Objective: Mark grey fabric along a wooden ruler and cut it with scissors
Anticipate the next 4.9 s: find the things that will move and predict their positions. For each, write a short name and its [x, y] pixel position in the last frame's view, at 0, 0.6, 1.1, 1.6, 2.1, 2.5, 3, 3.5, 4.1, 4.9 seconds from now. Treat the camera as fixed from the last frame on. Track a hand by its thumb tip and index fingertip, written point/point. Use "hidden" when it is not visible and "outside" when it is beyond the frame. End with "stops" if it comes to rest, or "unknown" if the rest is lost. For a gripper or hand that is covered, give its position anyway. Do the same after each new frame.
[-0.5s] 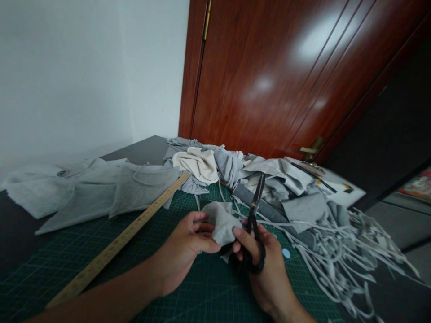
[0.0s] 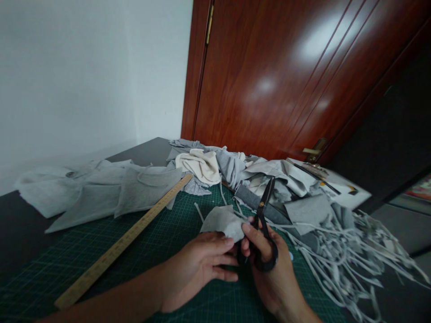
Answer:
black scissors: [261, 221] [254, 218] [235, 229] [216, 243] [215, 242] [215, 240] [215, 243] [216, 241] [216, 242] [213, 245]
small grey fabric piece: [223, 223] [224, 223] [207, 195] [187, 167] [194, 171] [202, 179] [203, 178] [207, 185] [206, 192] [204, 199]
left hand: [237, 242]/[244, 244] [234, 241]/[235, 216] [217, 208]/[211, 177] [194, 182]/[187, 150] [200, 188]/[189, 152] [200, 190]/[188, 156] [208, 196]/[189, 157] [212, 202]/[193, 163] [214, 205]/[196, 162] [206, 211]/[216, 181]
right hand: [245, 225]/[248, 230] [230, 231]/[240, 224] [217, 250]/[223, 237] [204, 303]/[207, 258] [208, 295]/[205, 255] [208, 294]/[206, 254] [207, 296]/[204, 256] [210, 291]/[204, 256] [206, 285]/[205, 256] [204, 293]/[203, 261]

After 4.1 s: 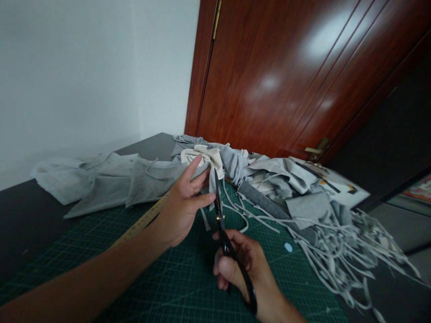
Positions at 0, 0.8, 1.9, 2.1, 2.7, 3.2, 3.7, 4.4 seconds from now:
small grey fabric piece: [213, 184] [212, 191] [209, 173] [209, 173] [210, 172] stops
left hand: [222, 196]/[203, 156] [214, 201]/[223, 175] [215, 198]/[208, 153] stops
right hand: [216, 264]/[211, 243] [214, 270]/[210, 246] [217, 271]/[212, 246] [217, 272]/[212, 244] [213, 271]/[212, 245] [210, 272]/[213, 247] [208, 273]/[214, 247] [208, 276]/[214, 247]

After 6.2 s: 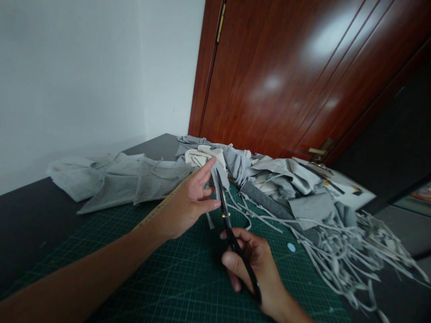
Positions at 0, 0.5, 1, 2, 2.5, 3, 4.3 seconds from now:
small grey fabric piece: [220, 177] [221, 178] [222, 177] [222, 177] [213, 174] stops
left hand: [226, 205]/[217, 157] [227, 205]/[217, 156] [229, 209]/[218, 154] [226, 212]/[216, 153] [213, 173]/[213, 161] [213, 181]/[209, 157] [211, 189]/[199, 151]
right hand: [217, 260]/[219, 241] [212, 259]/[219, 241] [213, 257]/[220, 241] [211, 259]/[218, 243] [207, 268]/[215, 245] [206, 270]/[214, 247] [214, 273]/[213, 246]

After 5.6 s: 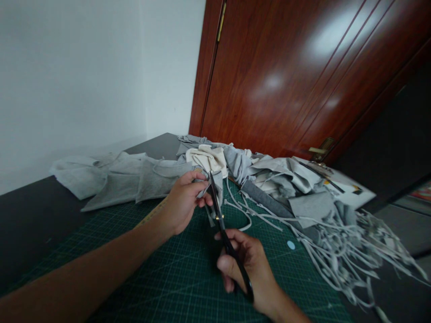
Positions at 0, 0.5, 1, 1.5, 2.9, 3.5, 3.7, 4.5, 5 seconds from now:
small grey fabric piece: [215, 188] [217, 189] [217, 188] [219, 180] [224, 184] stops
left hand: [213, 182]/[206, 179] [219, 178]/[209, 186] [215, 180]/[209, 186] [210, 177]/[204, 184] [220, 187]/[213, 194] [223, 189]/[215, 197] [223, 189]/[214, 197] [223, 190]/[214, 198] [222, 192]/[212, 194]
right hand: [215, 262]/[213, 243] [215, 261]/[214, 243] [218, 258]/[214, 247] [218, 265]/[211, 248] [223, 260]/[215, 246] [225, 254]/[216, 245] [224, 252]/[216, 245] [220, 246]/[216, 244] [213, 253]/[215, 243]

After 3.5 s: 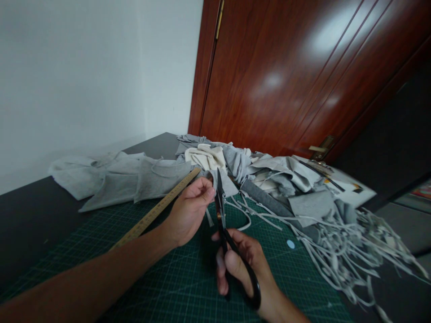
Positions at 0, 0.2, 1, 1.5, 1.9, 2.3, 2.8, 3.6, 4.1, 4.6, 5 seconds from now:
small grey fabric piece: [224, 185] [224, 185] [224, 185] [224, 185] [222, 186] [217, 186] [216, 183] [206, 176] [212, 176] [213, 188] [213, 190]
left hand: [221, 189]/[213, 197] [221, 189]/[213, 197] [221, 189]/[212, 197] [220, 192]/[210, 194] [211, 175]/[206, 180] [209, 176]/[204, 181] [209, 181]/[201, 189] [203, 184]/[195, 190] [202, 189]/[194, 191] stops
right hand: [223, 255]/[215, 244] [222, 252]/[215, 245] [218, 247]/[215, 244] [211, 253]/[214, 243] [208, 257]/[210, 246] [206, 260]/[208, 249] [207, 262]/[209, 247] [211, 275]/[209, 250] [212, 276]/[210, 250] [208, 287]/[209, 250] [208, 281]/[209, 250]

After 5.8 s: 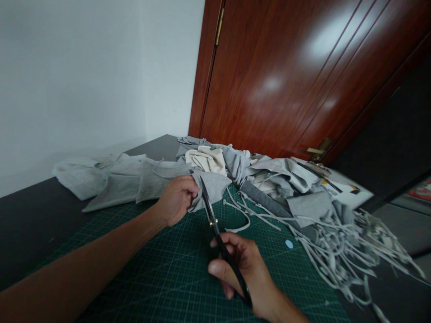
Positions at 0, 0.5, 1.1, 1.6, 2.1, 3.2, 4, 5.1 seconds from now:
black scissors: [216, 232] [216, 232] [216, 231] [216, 230] [217, 231] [218, 230] [225, 221] [243, 209]
small grey fabric piece: [212, 187] [214, 185] [217, 188] [217, 189] [216, 188] [217, 188] [212, 192] [192, 168]
left hand: [201, 191]/[189, 191] [200, 189]/[190, 190] [205, 183]/[205, 182] [206, 191]/[197, 191] [204, 191]/[196, 192] [204, 197]/[196, 198] [202, 192]/[195, 191] [187, 153]/[188, 152]
right hand: [203, 277]/[209, 252] [201, 276]/[209, 251] [202, 270]/[210, 249] [204, 276]/[209, 247] [204, 267]/[209, 250] [202, 270]/[209, 249] [211, 254]/[216, 237] [240, 239]/[244, 221]

